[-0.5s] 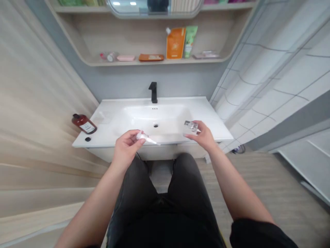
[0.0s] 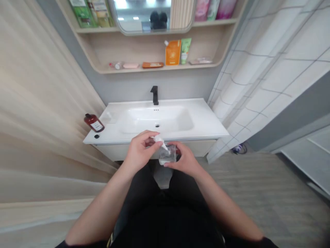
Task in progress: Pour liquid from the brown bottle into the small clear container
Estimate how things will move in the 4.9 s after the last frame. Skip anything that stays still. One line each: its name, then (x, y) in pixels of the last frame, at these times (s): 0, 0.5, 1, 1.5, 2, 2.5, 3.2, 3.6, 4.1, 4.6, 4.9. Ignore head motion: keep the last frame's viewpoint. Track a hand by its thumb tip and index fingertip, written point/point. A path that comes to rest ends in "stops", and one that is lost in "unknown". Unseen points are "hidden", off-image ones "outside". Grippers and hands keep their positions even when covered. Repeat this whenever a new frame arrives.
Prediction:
small clear square container: (168, 155) (169, 162) (172, 169) (171, 166) (168, 164) (167, 166) (210, 124) (210, 123) hidden hidden hidden
white pump top with tube: (161, 142) (169, 156) (172, 158) (171, 157) (166, 156) (165, 155) (216, 121) (217, 121) hidden hidden hidden
left hand: (162, 142)/(161, 136) (169, 162)/(176, 152) (165, 165)/(174, 145) (168, 166)/(172, 142) (170, 160)/(167, 145) (171, 160)/(167, 145) (137, 130)/(136, 127) (138, 131)/(137, 130) (123, 118)/(121, 116) (126, 118)/(124, 116) (107, 109)/(106, 104)
right hand: (163, 165)/(166, 145) (164, 173)/(169, 151) (166, 180)/(169, 153) (166, 177)/(169, 152) (163, 174)/(167, 151) (162, 175)/(165, 152) (206, 122)/(218, 121) (206, 121)/(220, 119) (189, 121)/(190, 117) (198, 123)/(197, 120) (199, 118)/(198, 117)

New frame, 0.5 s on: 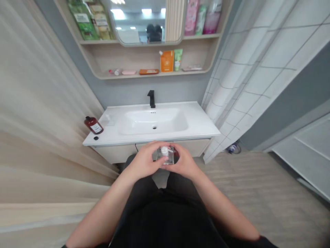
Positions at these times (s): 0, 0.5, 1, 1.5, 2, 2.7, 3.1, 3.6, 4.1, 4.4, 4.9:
small clear square container: (164, 156) (168, 162) (166, 160) (164, 159) (163, 160) (201, 122) (202, 122) hidden hidden hidden (195, 112)
white pump top with tube: (164, 150) (166, 151) (166, 151) (163, 151) (162, 151) (209, 121) (210, 121) hidden hidden hidden (198, 107)
left hand: (165, 156)/(170, 147) (161, 158)/(168, 140) (163, 159)/(167, 138) (166, 155)/(163, 142) (166, 155)/(163, 142) (135, 131)/(135, 128) (136, 133)/(136, 132) (122, 120)/(120, 118) (125, 120)/(123, 118) (107, 112)/(105, 108) (115, 114)/(113, 115)
right hand: (161, 167)/(165, 147) (162, 172)/(165, 149) (162, 170)/(165, 148) (160, 168)/(163, 148) (159, 169)/(162, 149) (199, 122)/(210, 121) (200, 121)/(212, 119) (184, 122)/(185, 118) (192, 123)/(191, 121) (194, 119)/(192, 118) (181, 129)/(178, 128)

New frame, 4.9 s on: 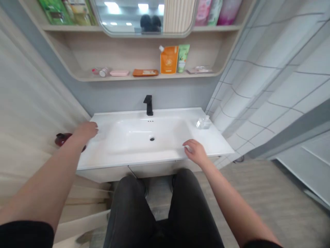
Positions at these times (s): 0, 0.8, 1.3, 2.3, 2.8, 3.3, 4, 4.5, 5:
brown bottle with white label: (65, 140) (65, 140) (65, 140) (65, 140) (65, 140) (65, 140) (65, 140) (70, 142) (95, 140)
small clear square container: (101, 132) (162, 158) (159, 170) (160, 177) (162, 170) (179, 137) stops
white pump top with tube: hidden (160, 151) (155, 165) (142, 170) (140, 166) (90, 151) (127, 143) (149, 139) (149, 139)
left hand: (102, 126)/(99, 128) (162, 155)/(161, 146) (163, 173)/(156, 149) (145, 173)/(140, 155) (141, 166)/(136, 156) (96, 149)/(92, 149) (89, 147)/(79, 144) (80, 140)/(64, 139) unknown
right hand: (186, 148)/(183, 146) (156, 170)/(159, 150) (151, 187)/(155, 164) (154, 195)/(160, 173) (157, 183)/(162, 163) (174, 142)/(182, 134) (174, 141)/(182, 134) stops

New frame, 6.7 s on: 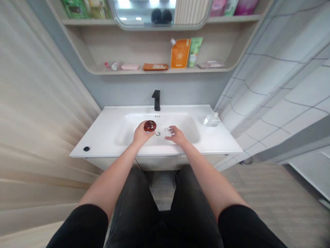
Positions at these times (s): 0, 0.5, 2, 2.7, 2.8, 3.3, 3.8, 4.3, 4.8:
left hand: (155, 132)/(150, 122) (156, 135)/(155, 125) (153, 132)/(158, 125) stops

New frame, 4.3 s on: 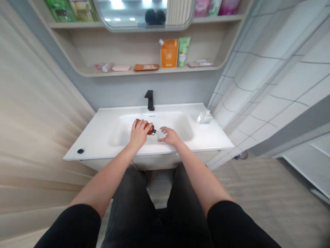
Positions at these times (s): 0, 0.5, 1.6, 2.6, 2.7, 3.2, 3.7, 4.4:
brown bottle with white label: (145, 127) (145, 126) (147, 123) (148, 121) (149, 121) (150, 118) (151, 115) (155, 111)
left hand: (146, 131)/(152, 124) (146, 130)/(153, 123) (148, 127)/(155, 121) (149, 126)/(157, 120) (149, 126)/(157, 120) (150, 124)/(159, 119) (153, 122)/(161, 119) (159, 121)/(168, 119)
right hand: (158, 142)/(159, 129) (157, 141)/(159, 129) (158, 140)/(160, 128) (157, 138)/(160, 127) (157, 138)/(161, 127) (158, 138)/(161, 127) (157, 136)/(162, 125) (158, 134)/(164, 124)

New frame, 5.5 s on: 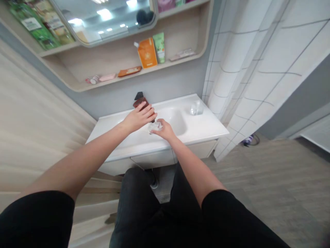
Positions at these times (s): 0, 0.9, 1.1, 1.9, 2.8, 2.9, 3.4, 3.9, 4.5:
brown bottle with white label: (144, 108) (130, 123) (96, 127) (90, 136) stops
white pump top with tube: hidden hidden hidden hidden hidden (148, 129) (139, 119) (149, 125) (150, 124)
left hand: (150, 120)/(157, 117) (135, 123)/(128, 117) (103, 126)/(93, 125) (92, 131)/(79, 128) (148, 134)/(147, 133) (146, 132)/(144, 132) (143, 123)/(144, 124) (152, 127)/(152, 127) (153, 126)/(153, 124)

